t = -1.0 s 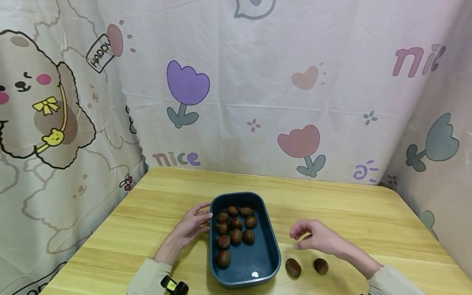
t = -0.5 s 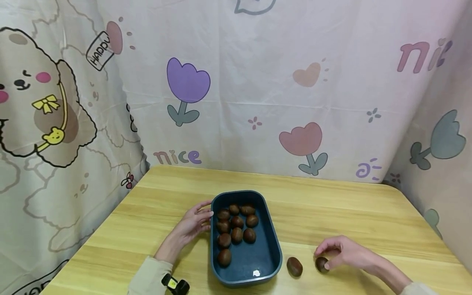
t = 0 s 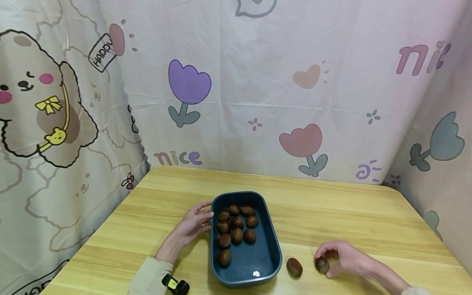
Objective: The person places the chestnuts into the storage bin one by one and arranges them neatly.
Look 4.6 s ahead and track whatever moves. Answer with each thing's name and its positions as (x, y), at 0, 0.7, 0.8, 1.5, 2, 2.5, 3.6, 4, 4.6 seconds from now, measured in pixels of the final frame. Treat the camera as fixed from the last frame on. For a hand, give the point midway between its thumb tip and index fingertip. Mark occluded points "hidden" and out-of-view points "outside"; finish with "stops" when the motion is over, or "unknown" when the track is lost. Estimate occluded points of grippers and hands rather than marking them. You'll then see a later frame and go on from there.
brown chestnut: (322, 265) (314, 257) (311, 254) (287, 240) (267, 235) (247, 243) (238, 257) stops
right hand: (319, 271) (308, 262) (305, 259) (280, 244) (258, 238) (238, 246) (235, 257) (242, 234) (269, 237)

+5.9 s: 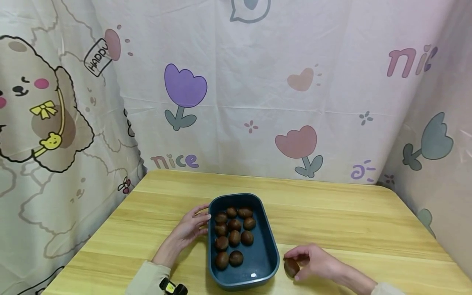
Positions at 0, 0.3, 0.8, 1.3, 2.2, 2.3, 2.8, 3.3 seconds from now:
brown chestnut: (291, 267) (292, 267) (292, 264) (291, 251) (269, 237) (266, 237) (249, 243) (242, 250)
right hand: (287, 271) (287, 273) (287, 269) (284, 255) (263, 239) (260, 239) (242, 247) (236, 255)

